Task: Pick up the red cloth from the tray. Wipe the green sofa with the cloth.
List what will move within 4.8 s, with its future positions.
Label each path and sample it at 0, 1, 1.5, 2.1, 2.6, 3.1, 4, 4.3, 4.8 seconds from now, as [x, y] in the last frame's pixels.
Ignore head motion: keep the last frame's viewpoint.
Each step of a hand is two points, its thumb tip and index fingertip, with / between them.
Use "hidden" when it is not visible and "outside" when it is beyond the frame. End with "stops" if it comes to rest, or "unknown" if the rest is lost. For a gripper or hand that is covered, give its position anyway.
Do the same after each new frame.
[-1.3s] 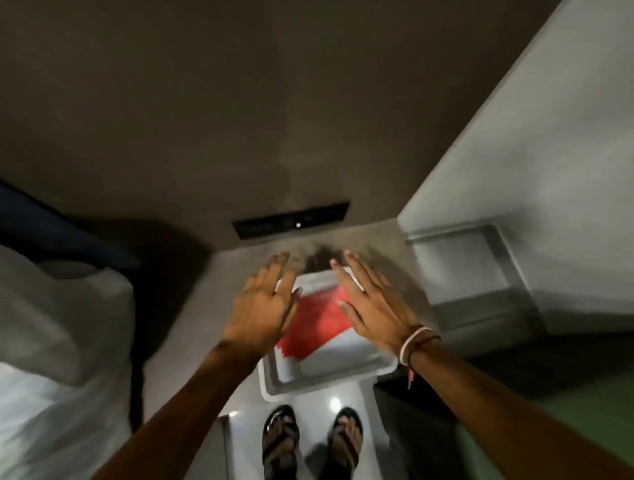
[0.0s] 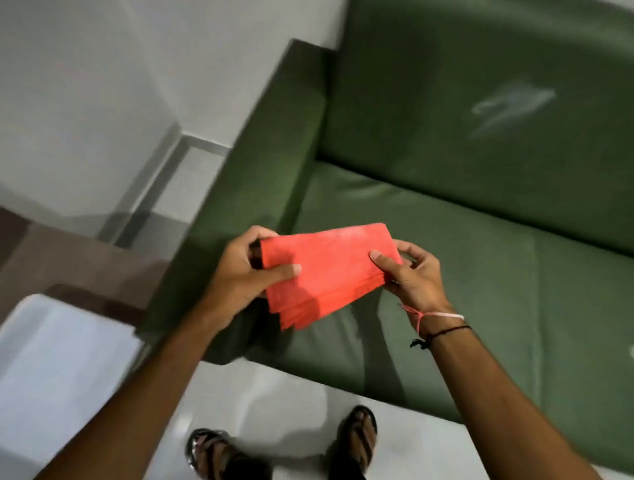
red cloth: [329, 271] [419, 290] [364, 209] [385, 284] [616, 392] [622, 369] [633, 329] outside outside
left hand: [301, 274]/[284, 250] [325, 251]/[324, 229] [323, 242]/[317, 215] [330, 251]/[324, 226] [540, 324]/[533, 296] [563, 325]/[557, 298] [591, 291]/[576, 266] outside outside
right hand: [371, 258]/[378, 248] [409, 286]/[418, 265] [351, 206]/[370, 186] [368, 290]/[380, 262] [609, 391]/[627, 369] [620, 376]/[620, 348] outside outside outside

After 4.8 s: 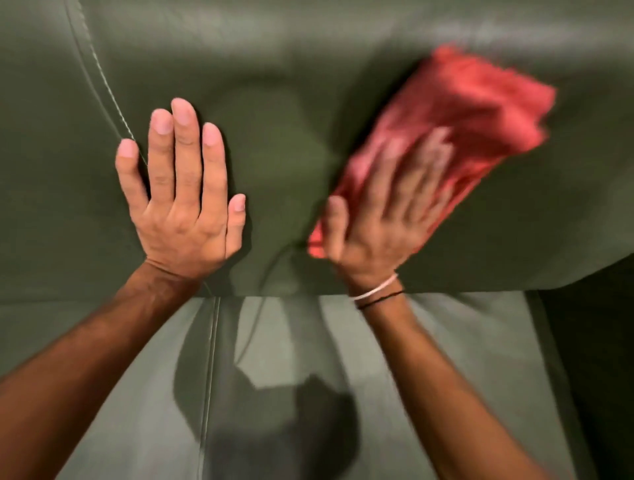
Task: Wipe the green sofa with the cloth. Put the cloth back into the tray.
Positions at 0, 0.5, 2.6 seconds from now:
red cloth: [433, 148] [289, 115] hidden
left hand: [232, 191]/[198, 122] [134, 236]/[93, 169] unknown
right hand: [348, 193]/[399, 144] [257, 170]/[274, 94] unknown

